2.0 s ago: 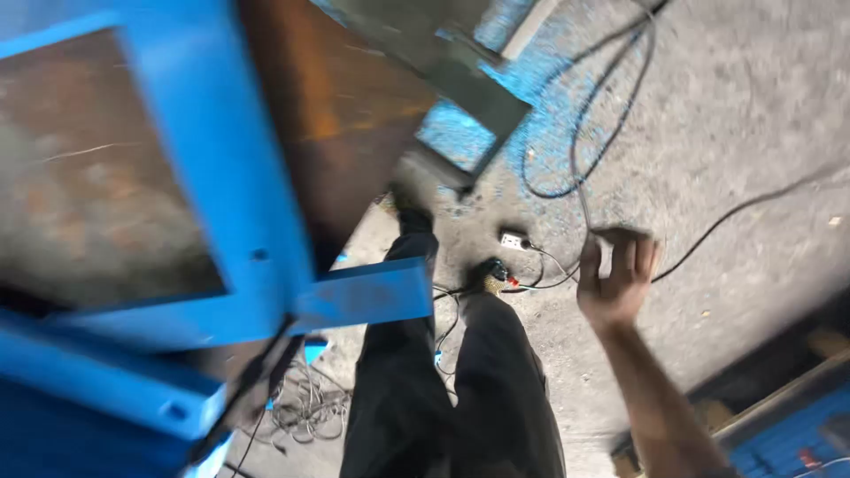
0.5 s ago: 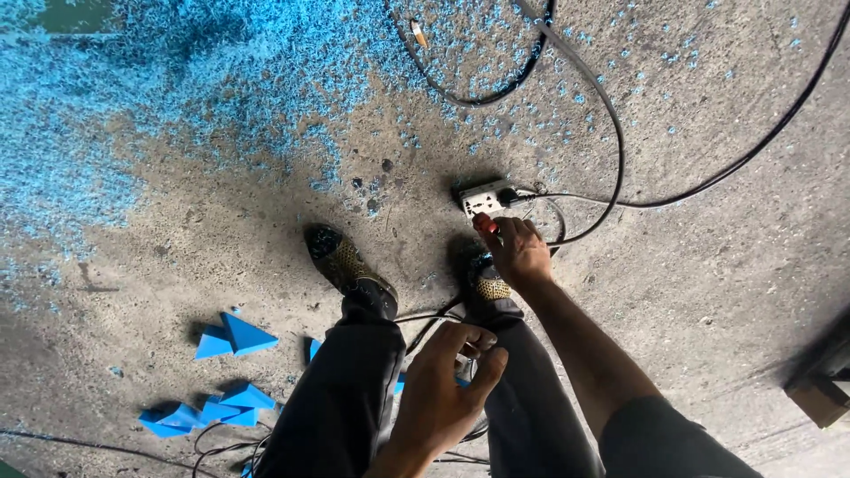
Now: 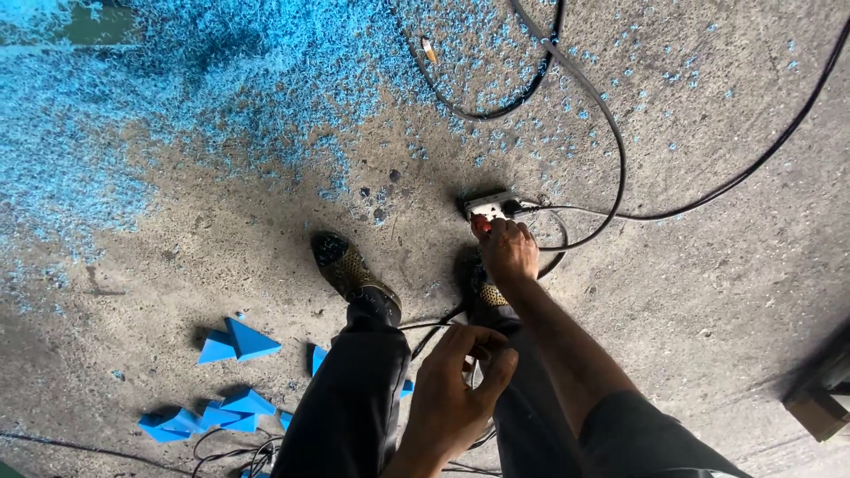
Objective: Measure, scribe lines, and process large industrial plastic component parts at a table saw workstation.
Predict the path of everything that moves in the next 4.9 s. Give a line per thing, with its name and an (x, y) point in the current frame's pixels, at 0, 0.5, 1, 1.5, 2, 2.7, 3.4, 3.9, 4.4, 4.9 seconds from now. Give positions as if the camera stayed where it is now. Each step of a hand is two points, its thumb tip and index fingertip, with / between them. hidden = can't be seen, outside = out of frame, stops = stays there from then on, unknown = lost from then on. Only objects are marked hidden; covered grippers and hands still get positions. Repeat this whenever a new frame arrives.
red power plug: (482, 226) (498, 232) (315, 419) (315, 419) (315, 419) hidden hidden hidden hidden hidden
left hand: (513, 355)/(498, 345) (514, 355)/(500, 341) (459, 307)/(448, 299) outside outside outside outside outside outside outside
right hand: (479, 232)/(496, 230) (484, 241)/(502, 242) (457, 253)/(474, 240) (338, 361)/(342, 349) outside outside outside unknown

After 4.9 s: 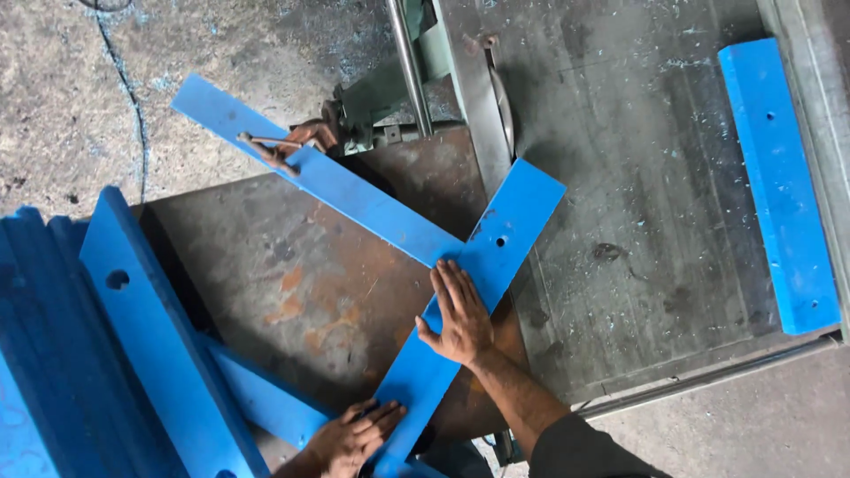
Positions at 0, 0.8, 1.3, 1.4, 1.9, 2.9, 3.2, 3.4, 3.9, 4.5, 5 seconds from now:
blue plastic plank with two holes: (462, 305) (460, 294) (456, 292) (456, 295) (453, 293) (454, 292) (452, 294) (450, 291) (446, 289) (442, 289) (439, 289)
rusty steel sliding saw table: (319, 285) (319, 285) (319, 285) (319, 285) (319, 285) (312, 277) (310, 279) (309, 276) (304, 277) (298, 280) (295, 283)
left hand: (376, 459)/(392, 425) (386, 435)/(396, 420) (386, 439)/(394, 423) (385, 438)/(393, 420) (384, 438)/(393, 420) outside/(389, 419) outside/(385, 419) (371, 475)/(380, 426) (373, 439)/(379, 424) stops
right hand: (417, 316)/(435, 269) (417, 310)/(429, 264) (412, 310)/(424, 263) (412, 309)/(424, 263) (412, 310)/(423, 264) (410, 305)/(424, 261) (410, 305)/(423, 261) (409, 305)/(422, 259) (406, 304)/(418, 258) (403, 303)/(415, 257) (400, 303)/(411, 255)

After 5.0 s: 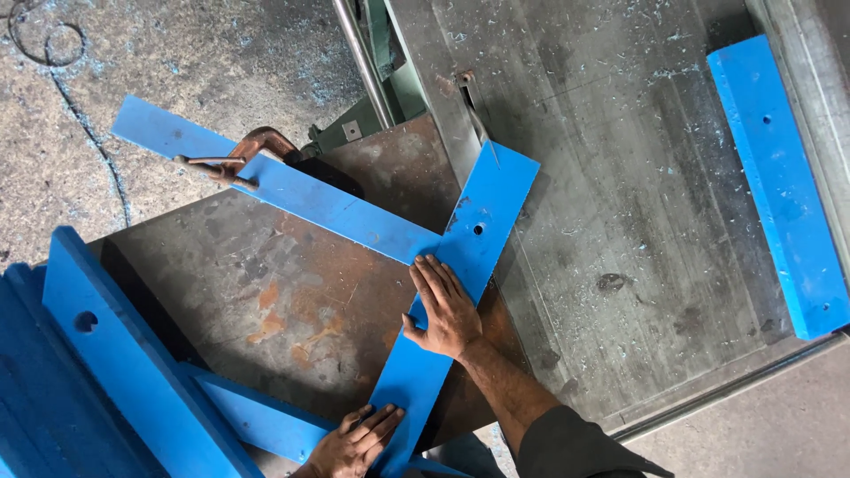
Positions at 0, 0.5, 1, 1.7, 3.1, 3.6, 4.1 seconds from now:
blue plastic plank with two holes: (445, 299) (442, 295) (442, 297) (437, 284) (476, 231) stops
rusty steel sliding saw table: (299, 296) (300, 298) (303, 302) (295, 295) (174, 386) stops
left hand: (383, 451)/(389, 434) (387, 445)/(393, 428) (382, 448)/(390, 429) (384, 464)/(392, 399) (516, 477)/(513, 458) outside unknown
right hand: (406, 313)/(414, 265) (404, 313)/(412, 263) (403, 314)/(411, 264) (396, 292)/(404, 241) (553, 440)/(551, 439) (564, 421)/(558, 427) (638, 470)/(628, 475)

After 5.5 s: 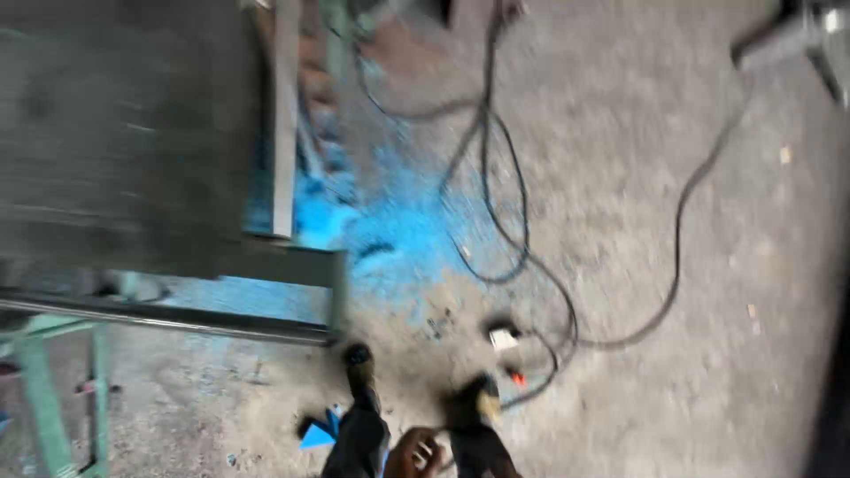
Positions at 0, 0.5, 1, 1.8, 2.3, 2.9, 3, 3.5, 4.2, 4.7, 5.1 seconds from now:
blue plastic plank with two holes: (34, 384) (34, 384) outside outside outside outside outside outside stops
triangular blue plastic offcut: (205, 285) (205, 285) (205, 285) (205, 285) (205, 285) (205, 285) (205, 285) (205, 285) (205, 285) (205, 285) (142, 313)

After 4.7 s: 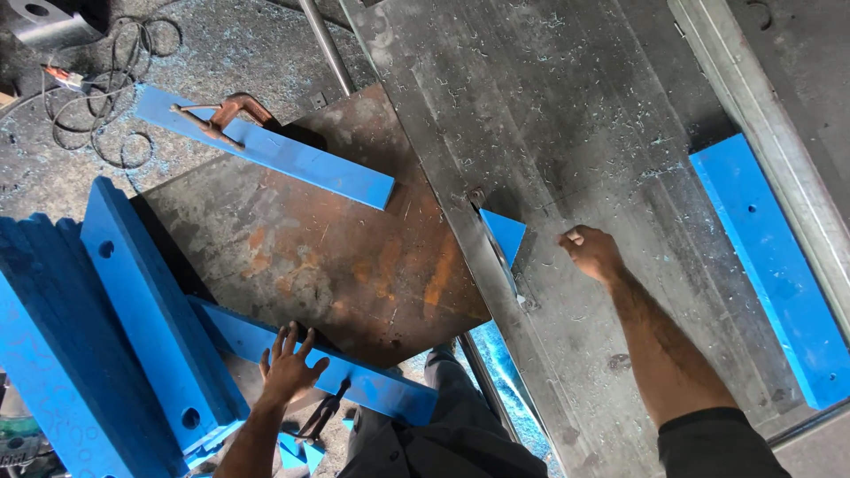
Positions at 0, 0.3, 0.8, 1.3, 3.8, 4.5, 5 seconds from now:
blue plastic plank with two holes: (774, 270) (774, 270) (774, 270) (774, 270) (774, 270) (667, 121) (646, 140)
triangular blue plastic offcut: (505, 234) (510, 241) (576, 271) (643, 268) hidden hidden hidden
left hand: (327, 362)/(312, 331) (330, 364)/(315, 330) (329, 362)/(317, 330) (319, 361)/(311, 338) (281, 409)/(294, 400) unknown
right hand: (557, 240)/(567, 241) (528, 234)/(552, 235) (578, 232)/(608, 216) unknown

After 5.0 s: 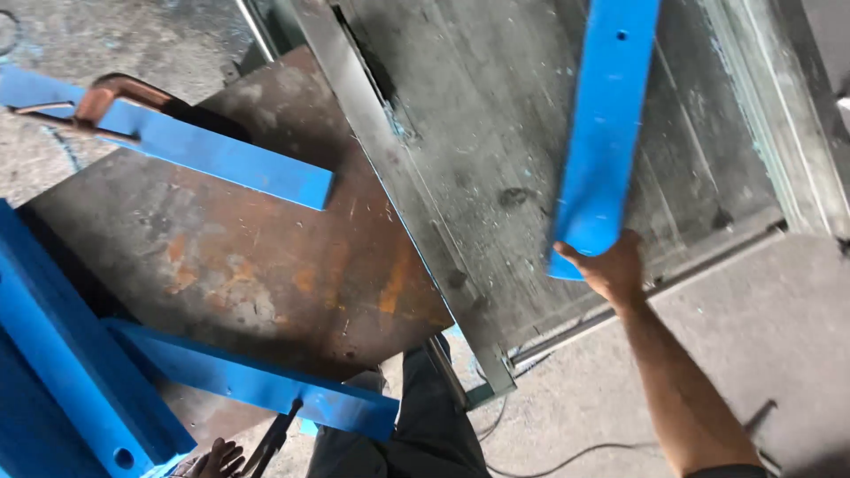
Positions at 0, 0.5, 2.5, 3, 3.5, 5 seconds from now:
blue plastic plank with two holes: (607, 119) (575, 129) (557, 221) stops
small hand scraper: hidden hidden hidden (141, 387) (91, 424) (455, 374)
left hand: (222, 429)/(234, 436) (225, 424)/(259, 422) (129, 381)/(137, 394) (144, 374)/(152, 386) (93, 414)/(100, 426) (426, 395)/(441, 407)
right hand: (570, 246)/(624, 229) (546, 263)/(553, 243) unknown

